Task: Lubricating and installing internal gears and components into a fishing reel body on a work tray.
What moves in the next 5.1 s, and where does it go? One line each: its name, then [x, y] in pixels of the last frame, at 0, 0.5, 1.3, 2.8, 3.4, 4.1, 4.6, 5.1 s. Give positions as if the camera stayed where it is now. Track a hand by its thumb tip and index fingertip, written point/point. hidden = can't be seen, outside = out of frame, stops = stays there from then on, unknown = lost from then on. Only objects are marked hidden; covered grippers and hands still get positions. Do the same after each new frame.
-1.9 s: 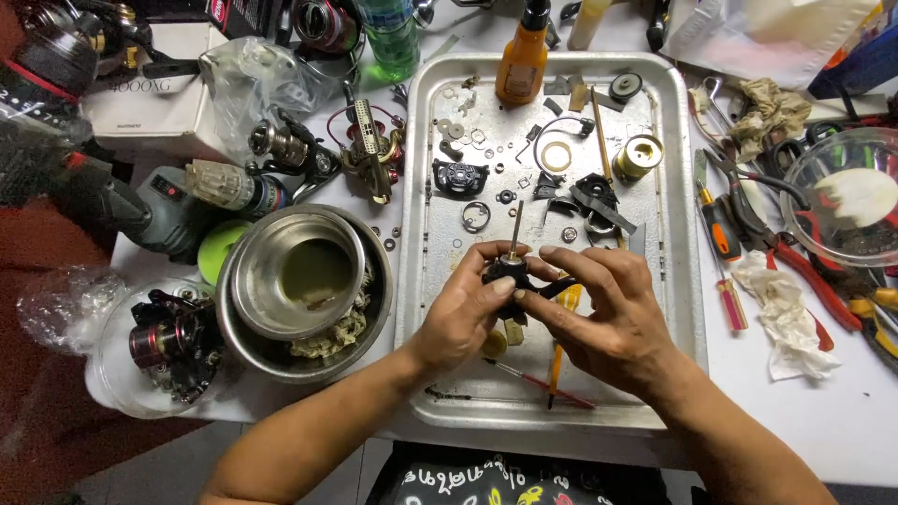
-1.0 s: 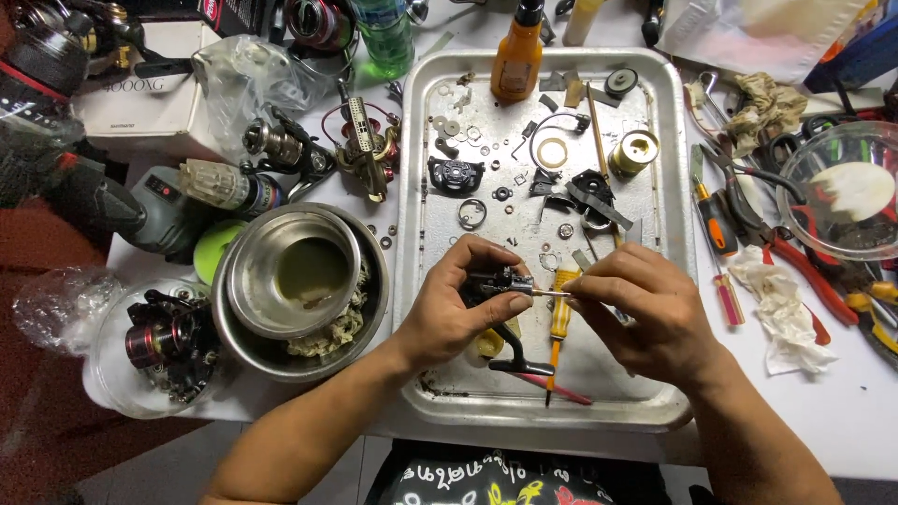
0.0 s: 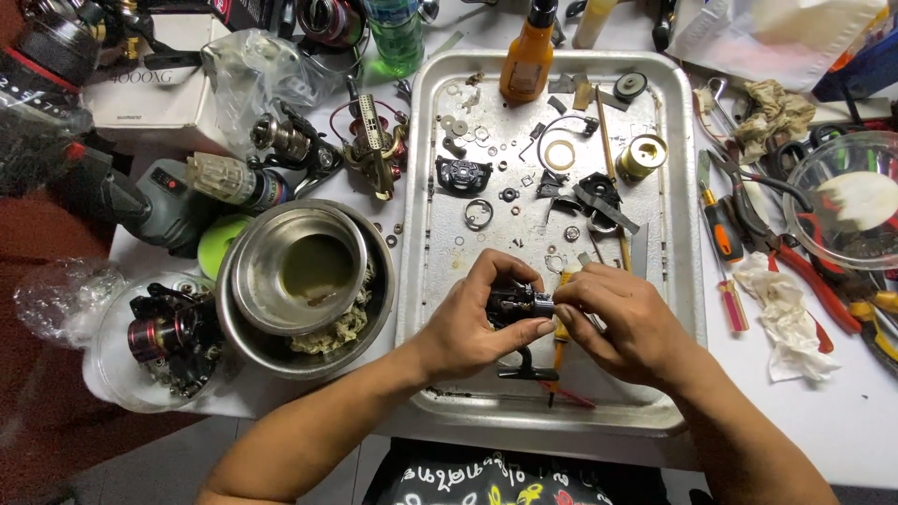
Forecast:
black fishing reel body with shaft: [514, 306] [514, 304] [516, 301] [513, 296] [537, 307] [525, 289] stops
left hand: [544, 328]/[528, 279] [543, 326]/[526, 279] [526, 319]/[524, 273] [496, 264]/[524, 261] [518, 290]/[536, 267] [492, 285]/[521, 240] [494, 282]/[525, 247] [500, 281]/[526, 248]
right hand: [561, 303]/[552, 309] [558, 313]/[553, 303] [569, 308]/[563, 303] [579, 281]/[578, 301] [628, 252]/[596, 253] [600, 306]/[591, 286] [598, 307]/[590, 280] [606, 282]/[595, 249]

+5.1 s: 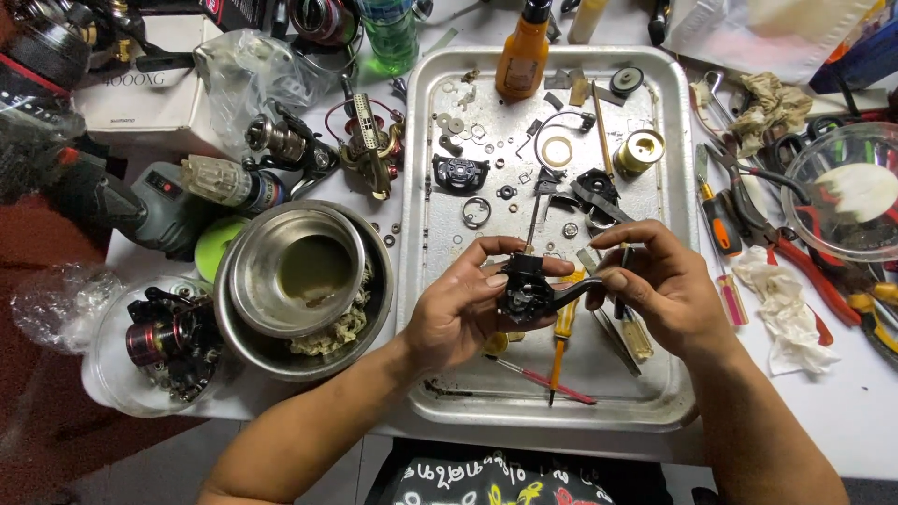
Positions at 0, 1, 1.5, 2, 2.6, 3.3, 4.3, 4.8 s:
black fishing reel body with shaft: [526, 292] [441, 242] [448, 243] [477, 270] [496, 291] [505, 299] [507, 313] [503, 308]
silver drive gear with axle: hidden [481, 272] [491, 272] [536, 281] [543, 287] [547, 298] [543, 318] [581, 324]
left hand: [498, 280]/[524, 246] [443, 251]/[425, 207] [448, 253]/[441, 214] [509, 282]/[503, 250] [539, 300]/[535, 284] [534, 304]/[540, 288] [536, 322]/[541, 323] [529, 309]/[541, 314]
right hand: [605, 279]/[593, 246] [517, 290]/[519, 261] [486, 287]/[502, 257] [535, 297]/[537, 262] [549, 298]/[543, 267] [552, 301]/[539, 286] [557, 334]/[548, 314] [568, 333]/[566, 303]

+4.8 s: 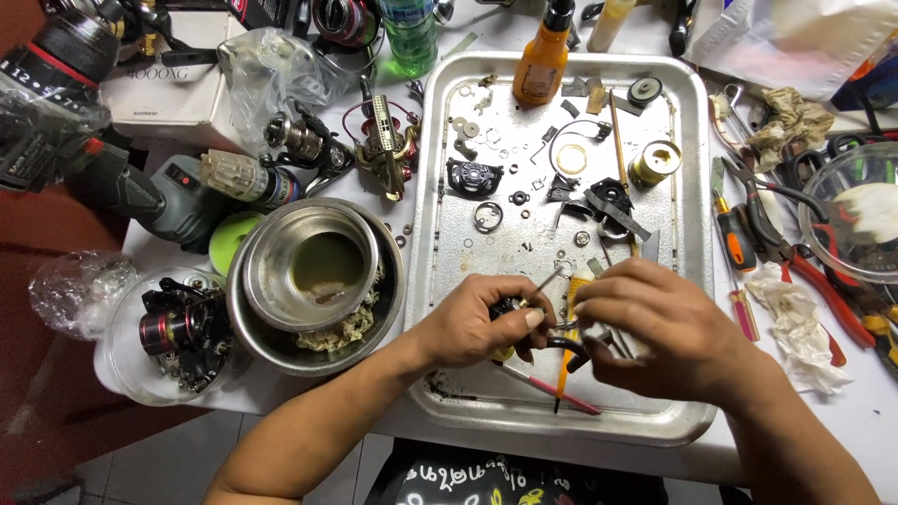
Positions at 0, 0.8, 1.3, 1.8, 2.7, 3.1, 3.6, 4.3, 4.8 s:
black fishing reel body with shaft: [514, 314] [490, 295] [498, 296] [498, 302] [488, 285] [484, 287] [487, 286] [491, 285] [493, 294]
left hand: [540, 316]/[552, 321] [490, 259]/[518, 256] [501, 265]/[523, 259] [506, 267]/[527, 261] [470, 261]/[510, 233] [459, 257]/[509, 231] [462, 261]/[513, 232] [472, 268]/[507, 216] [470, 265]/[501, 212]
right hand: [578, 342]/[578, 312] [528, 308]/[541, 262] [608, 233]/[621, 225] [511, 269]/[520, 256] [500, 284]/[503, 284] [506, 282]/[505, 277] [513, 310]/[502, 284] [516, 305]/[499, 282] [512, 288]/[529, 251]

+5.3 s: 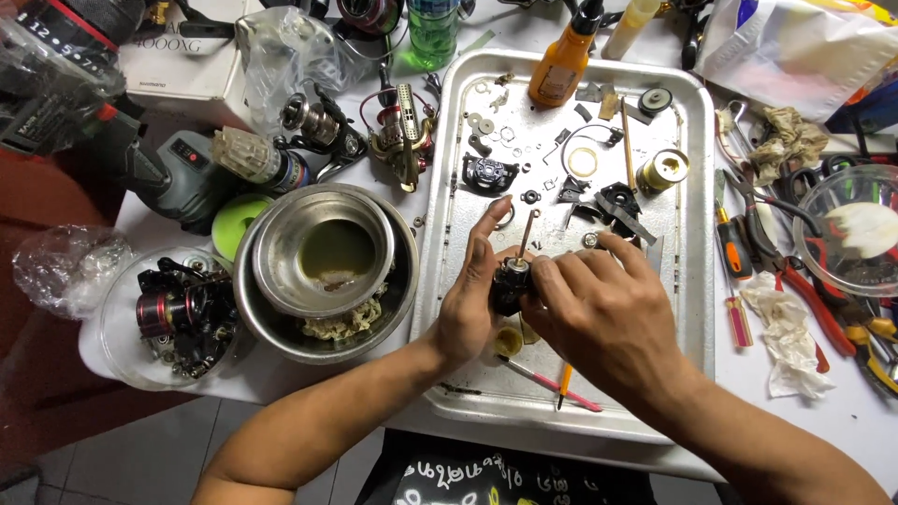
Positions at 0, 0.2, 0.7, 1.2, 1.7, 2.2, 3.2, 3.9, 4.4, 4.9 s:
black fishing reel body with shaft: [512, 286] [516, 290] [494, 268] [497, 269] [513, 283] stops
pink-handled small brush: [550, 384] [550, 384] [550, 384] [557, 393] hidden hidden [593, 277] [629, 266] [621, 269] [630, 264]
left hand: [477, 245]/[506, 201] [494, 247]/[517, 206] [456, 214]/[492, 190] [455, 219]/[502, 194] [482, 247]/[523, 203] [484, 248]/[523, 204] [488, 242]/[526, 204] [500, 272]/[517, 197] [498, 265]/[518, 197] [489, 256]/[515, 197]
right hand: [521, 289]/[531, 265] [522, 293]/[544, 271] [533, 373]/[551, 362] [549, 401]/[558, 389] [579, 321]/[583, 325] [569, 318]/[570, 315] [562, 336]/[556, 325] [580, 320]/[583, 321] [572, 316]/[573, 318] [584, 314]/[581, 318]

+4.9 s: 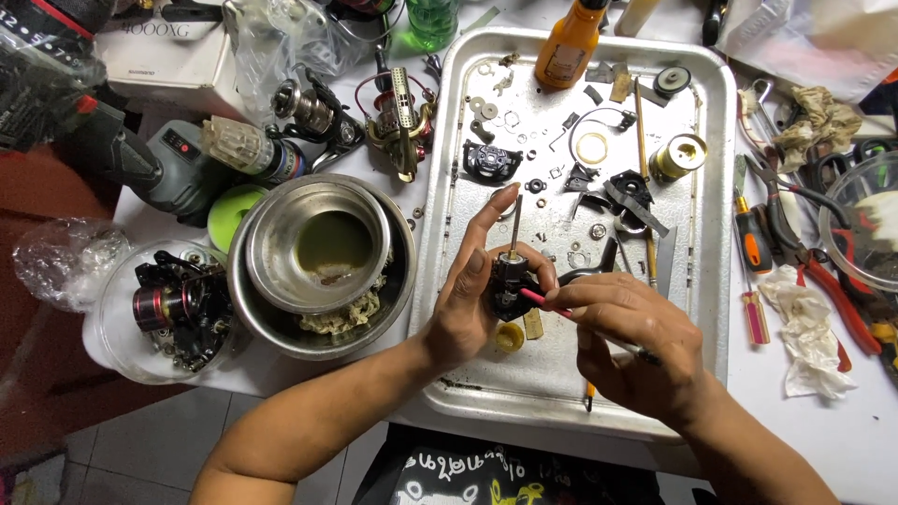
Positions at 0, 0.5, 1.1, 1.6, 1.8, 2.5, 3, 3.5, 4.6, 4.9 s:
black fishing reel body with shaft: [511, 285] [515, 292] [517, 290] [517, 286] [514, 284] [520, 286] [519, 285] [499, 263] [492, 263] [491, 261]
silver drive gear with axle: [546, 265] [546, 265] [546, 265] [546, 265] [546, 265] [546, 265] [546, 265] [546, 265] [563, 262] [568, 262]
pink-handled small brush: [586, 324] [593, 333] [598, 333] [587, 329] [586, 335] [585, 327] [628, 336] [641, 282] [542, 341] [542, 341]
left hand: [481, 255]/[513, 189] [498, 275]/[520, 192] [489, 266]/[521, 189] [491, 257]/[515, 189] [483, 244]/[513, 185] [483, 249]/[514, 185] [513, 283]/[507, 178] [473, 237]/[474, 167] [454, 225]/[478, 169] [446, 228]/[472, 168]
right hand: [583, 315]/[579, 320] [577, 321]/[576, 323] [569, 331]/[585, 325] [563, 326]/[577, 320] [569, 340]/[587, 327] [573, 338]/[582, 325] [601, 327]/[626, 322] [630, 272]/[640, 279] [564, 271]/[564, 258] [580, 274]/[582, 258]

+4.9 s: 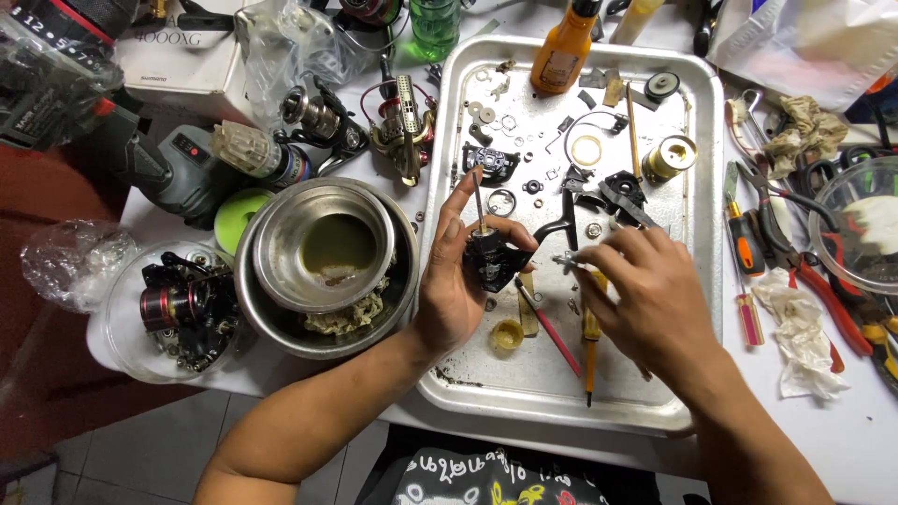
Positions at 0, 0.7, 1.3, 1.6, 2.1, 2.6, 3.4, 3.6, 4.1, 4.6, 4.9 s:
black fishing reel body with shaft: [494, 260] [508, 269] [508, 263] [508, 265] [516, 274] [520, 275] [522, 278] [521, 277] [520, 275] [513, 275] [521, 285]
silver drive gear with axle: [568, 261] [526, 276] [519, 272] [520, 271] [525, 278] [528, 282] [535, 279] [534, 277] [532, 281] [577, 277] [593, 289]
left hand: [451, 226]/[475, 170] [488, 264]/[488, 177] [478, 247]/[491, 178] [480, 255]/[493, 177] [514, 253]/[514, 183] [523, 256]/[516, 183] [528, 259]/[521, 184] [525, 255]/[519, 182] [522, 256]/[514, 181] [493, 245]/[510, 181] [522, 272]/[538, 191]
right hand: [580, 274]/[581, 258] [535, 284]/[543, 278] [524, 281]/[537, 278] [531, 281]/[537, 278] [537, 283]/[548, 283] [541, 286]/[558, 288] [540, 287]/[565, 294] [539, 293]/[560, 293] [543, 286]/[555, 283] [598, 283]/[600, 291] [613, 301]/[611, 298]

